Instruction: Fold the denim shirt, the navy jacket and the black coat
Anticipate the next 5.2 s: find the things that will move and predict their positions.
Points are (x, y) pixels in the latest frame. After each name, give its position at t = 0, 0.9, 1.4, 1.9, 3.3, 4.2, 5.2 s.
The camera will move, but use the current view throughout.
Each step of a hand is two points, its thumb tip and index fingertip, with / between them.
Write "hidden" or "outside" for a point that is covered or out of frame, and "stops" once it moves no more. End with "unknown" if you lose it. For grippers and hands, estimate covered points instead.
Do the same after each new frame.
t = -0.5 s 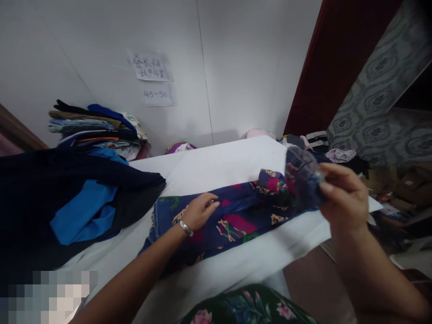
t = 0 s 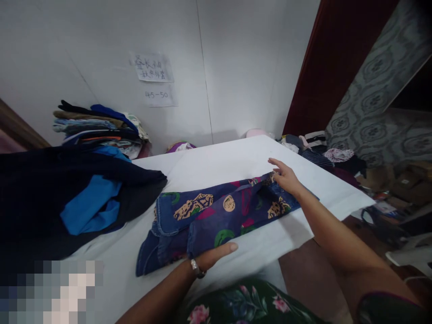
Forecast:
patterned denim shirt: (229, 216) (234, 218) (234, 212) (232, 214) (232, 212) (239, 207) (245, 205)
right hand: (273, 176)/(266, 160) (282, 186)/(277, 185) (282, 185)/(279, 185) (273, 177)/(271, 175) (270, 180)/(267, 175) (300, 178)/(301, 171) (269, 187)/(266, 184)

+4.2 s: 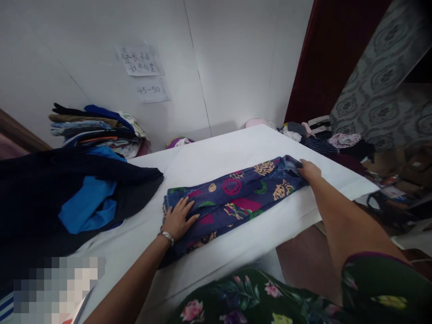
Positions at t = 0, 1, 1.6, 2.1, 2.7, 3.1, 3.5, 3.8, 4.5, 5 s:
left hand: (196, 215)/(194, 202) (234, 174)/(235, 176) (241, 169)/(240, 172) (240, 168)/(240, 170) (241, 170)/(241, 169) (248, 168)/(248, 171) (256, 165)/(253, 169) (258, 169)/(255, 172) (260, 166)/(256, 169) (259, 159)/(255, 164)
right hand: (298, 167)/(299, 160) (264, 178)/(262, 176) (258, 184)/(253, 178) (258, 188)/(256, 185) (263, 184)/(259, 184) (267, 177)/(263, 179) (268, 179)/(265, 180) (268, 179)/(265, 180) (268, 178)/(265, 180) (274, 174)/(269, 173)

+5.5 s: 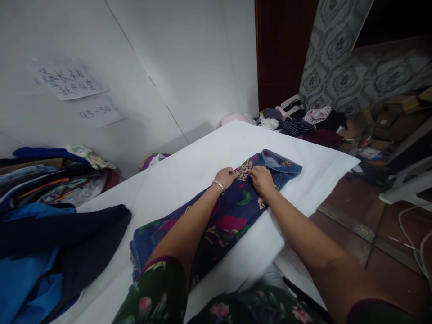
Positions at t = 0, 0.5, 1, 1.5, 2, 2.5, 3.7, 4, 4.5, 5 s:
patterned denim shirt: (224, 214) (224, 212) (224, 213) (223, 213) (224, 213) (221, 216) (219, 224) (217, 225) (216, 230) (224, 222)
left hand: (239, 174)/(236, 178) (245, 193)/(240, 189) (244, 191)/(241, 195) (241, 187)/(240, 192) (236, 186)/(231, 183) (240, 190)/(232, 182) (204, 272)/(203, 253) (199, 280)/(195, 266) (168, 262)/(166, 264) (153, 230)/(156, 226)
right hand: (250, 174)/(249, 176) (251, 173)/(250, 175) (252, 173)/(251, 175) (245, 185)/(242, 186) (249, 189)/(250, 192) (242, 188)/(244, 191) (259, 205)/(252, 203) (231, 240)/(229, 241) (201, 250)/(198, 246) (197, 244)/(194, 243)

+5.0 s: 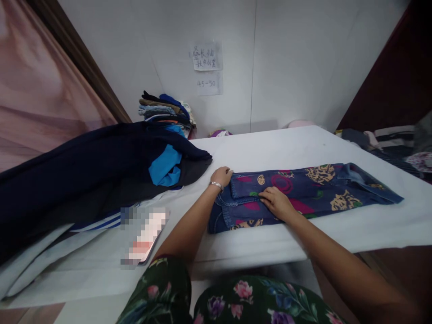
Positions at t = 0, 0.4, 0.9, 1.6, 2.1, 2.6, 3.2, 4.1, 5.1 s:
patterned denim shirt: (290, 194) (285, 196) (282, 194) (278, 197) (276, 196) (280, 196) (279, 193) (285, 197) (288, 197)
left hand: (232, 172)/(231, 171) (238, 172)/(237, 174) (246, 178)/(240, 175) (237, 174)/(239, 173) (237, 174)/(239, 174) (248, 174)/(247, 171) (253, 187)/(251, 180) (254, 196)/(257, 193) (234, 212)/(238, 210)
right hand: (261, 198)/(257, 197) (261, 197)/(258, 200) (264, 193)/(259, 193) (299, 172)/(310, 170) (316, 168)/(327, 169) (301, 188)/(299, 180) (344, 190)/(346, 184) (296, 197)/(293, 184) (260, 213)/(256, 214)

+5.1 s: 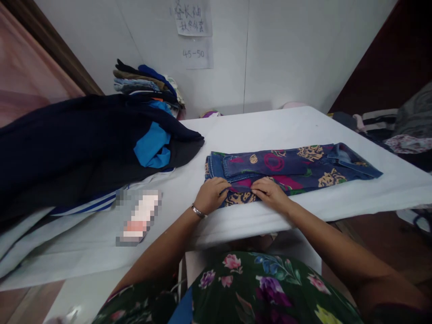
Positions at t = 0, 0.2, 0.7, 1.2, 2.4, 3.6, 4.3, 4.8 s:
patterned denim shirt: (280, 174) (280, 173) (284, 173) (283, 173) (264, 174) (263, 175) (262, 174) (258, 178)
left hand: (227, 190)/(232, 188) (223, 196)/(231, 194) (202, 194)/(207, 190) (216, 173)/(208, 167) (226, 196)/(225, 185) (227, 189)/(223, 193) (225, 175)/(223, 174) (231, 153)/(231, 154)
right hand: (253, 190)/(249, 191) (252, 195)/(247, 192) (251, 200)/(245, 195) (247, 201)/(240, 196) (333, 184)/(323, 177) (340, 179)/(330, 174) (339, 168)/(326, 162) (311, 150)/(309, 147)

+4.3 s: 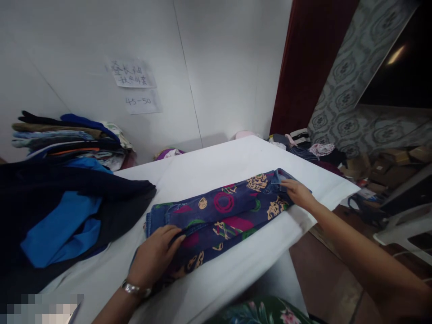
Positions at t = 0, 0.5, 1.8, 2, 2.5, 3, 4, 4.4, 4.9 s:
patterned denim shirt: (226, 216) (226, 218) (226, 220) (225, 219) (226, 219) (231, 216) (245, 210) (236, 214) (231, 214)
left hand: (183, 236)/(182, 233) (191, 200)/(192, 200) (194, 200)/(183, 205) (193, 202)/(182, 208) (195, 200)/(191, 194) (206, 213)/(201, 199) (166, 219)/(150, 218) (163, 220)/(149, 216) (203, 258)/(203, 244)
right hand: (288, 189)/(278, 185) (264, 176)/(262, 172) (264, 177)/(268, 176) (264, 175)/(270, 175) (264, 175)/(265, 168) (258, 183)/(259, 178) (228, 227)/(223, 212) (233, 231)/(227, 215) (305, 205)/(298, 196)

